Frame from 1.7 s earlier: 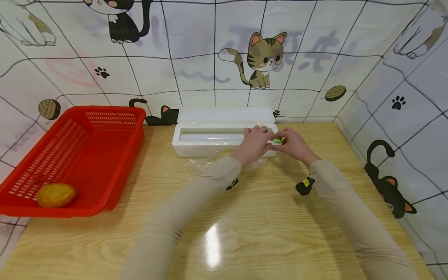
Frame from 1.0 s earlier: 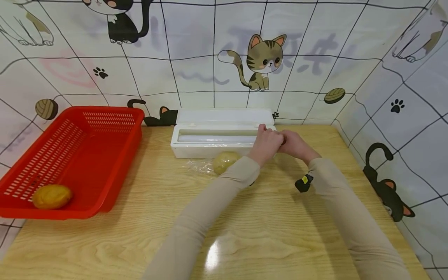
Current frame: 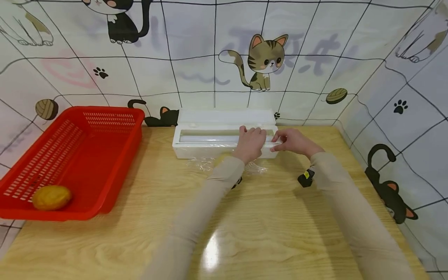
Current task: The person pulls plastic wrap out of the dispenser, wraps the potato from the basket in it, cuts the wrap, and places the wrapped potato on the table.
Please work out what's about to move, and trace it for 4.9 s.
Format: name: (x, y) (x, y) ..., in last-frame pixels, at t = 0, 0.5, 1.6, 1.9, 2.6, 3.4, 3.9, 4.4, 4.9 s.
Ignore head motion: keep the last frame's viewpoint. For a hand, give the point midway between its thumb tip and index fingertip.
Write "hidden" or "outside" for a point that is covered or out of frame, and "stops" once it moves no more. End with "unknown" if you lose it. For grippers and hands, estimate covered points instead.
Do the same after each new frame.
sheet of clear plastic wrap: (216, 163) (216, 163) (216, 163) (216, 163) (216, 163) (220, 171) (221, 170) stops
green slide cutter: hidden (232, 142) (177, 140) stops
left hand: (264, 145) (231, 143) (177, 141) (178, 140) (193, 144) (195, 153) (203, 162) (203, 162) (198, 166)
right hand: (275, 148) (274, 148) (274, 147) (273, 146) (271, 153) (266, 157) (260, 161) (259, 162) (259, 166)

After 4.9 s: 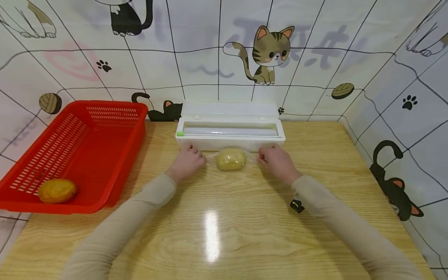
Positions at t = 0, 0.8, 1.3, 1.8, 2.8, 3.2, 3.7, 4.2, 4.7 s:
yellow potato: (231, 159) (230, 160) (231, 158) (234, 159) (235, 163) (235, 165) stops
sheet of clear plastic wrap: (232, 159) (232, 160) (231, 158) (234, 159) (239, 163) (243, 168) (245, 171) stops
left hand: (202, 161) (201, 163) (233, 156) (233, 158) (234, 158) (233, 158) (241, 163) (241, 162) (242, 159)
right hand: (263, 161) (270, 158) (236, 159) (242, 162) (256, 173) (251, 174) stops

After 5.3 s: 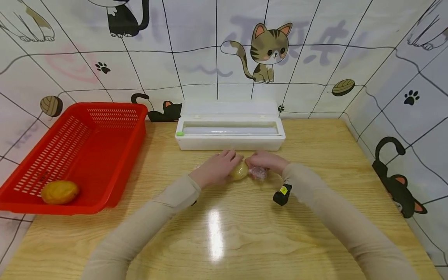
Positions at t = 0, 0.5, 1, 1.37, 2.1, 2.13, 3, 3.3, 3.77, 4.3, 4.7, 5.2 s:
yellow potato: (237, 169) (235, 168) (233, 168) (232, 169) (232, 171) (232, 171) (233, 171) (232, 172) (233, 175) (232, 176) (234, 177) (235, 179)
sheet of clear plastic wrap: (245, 170) (240, 166) (238, 166) (238, 168) (237, 169) (237, 169) (236, 170) (234, 173) (235, 176) (242, 179) stops
left hand: (241, 168) (240, 168) (238, 166) (236, 166) (236, 168) (236, 168) (237, 166) (234, 168) (235, 170) (235, 171) (235, 175) (235, 182)
right hand: (253, 167) (250, 161) (251, 162) (255, 165) (251, 167) (250, 167) (250, 166) (247, 166) (254, 179) (250, 181) (252, 177) (254, 172)

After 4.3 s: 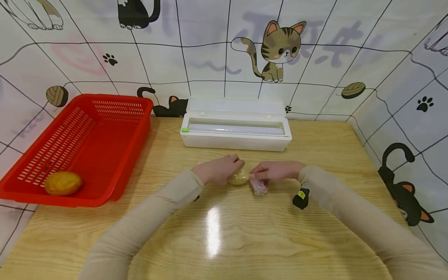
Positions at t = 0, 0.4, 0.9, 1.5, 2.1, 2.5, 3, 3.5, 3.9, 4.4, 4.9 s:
yellow potato: (237, 176) (239, 176) (240, 179) (239, 185) (243, 188) (243, 186) (242, 185) (242, 174) (240, 172) (241, 174) (240, 170)
sheet of clear plastic wrap: (247, 179) (246, 179) (246, 179) (237, 189) (242, 198) (247, 199) (247, 197) (241, 181) (243, 183) (245, 187) (242, 183)
left hand: (240, 170) (240, 175) (240, 181) (245, 185) (249, 178) (246, 175) (243, 176) (242, 166) stops
right hand: (255, 182) (257, 178) (260, 173) (248, 165) (248, 161) (250, 178) (249, 186) (252, 195) (252, 196) (258, 193) (256, 193)

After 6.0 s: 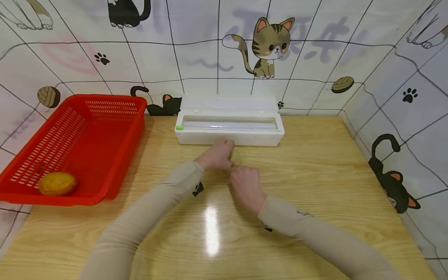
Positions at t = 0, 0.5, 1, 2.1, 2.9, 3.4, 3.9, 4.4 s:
sheet of clear plastic wrap: (234, 163) (234, 163) (237, 168) (240, 170) (236, 164) stops
left hand: (236, 160) (236, 157) (240, 155) (238, 148) (239, 155) (240, 157) (233, 155) (240, 156)
right hand: (237, 184) (245, 179) (243, 175) (245, 173) (247, 161) (249, 158) (243, 155) (242, 155)

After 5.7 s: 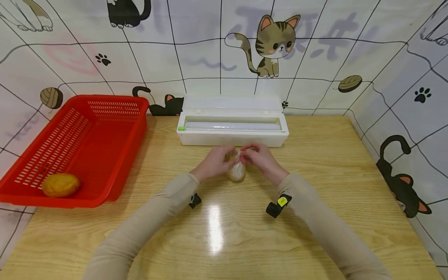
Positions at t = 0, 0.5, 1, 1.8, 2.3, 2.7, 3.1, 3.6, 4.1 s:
yellow potato: (236, 170) (236, 170) (230, 169) (225, 170) (230, 169) (228, 168) (227, 168) (225, 167) (229, 166)
sheet of clear plastic wrap: (237, 167) (237, 169) (229, 167) (225, 169) (231, 167) (229, 167) (227, 167) (225, 167) (229, 166)
left hand: (241, 158) (239, 159) (226, 168) (225, 166) (227, 170) (231, 170) (231, 168) (227, 164) (231, 164)
right hand: (245, 151) (242, 161) (235, 163) (231, 166) (234, 168) (231, 170) (230, 172) (230, 167) (232, 171)

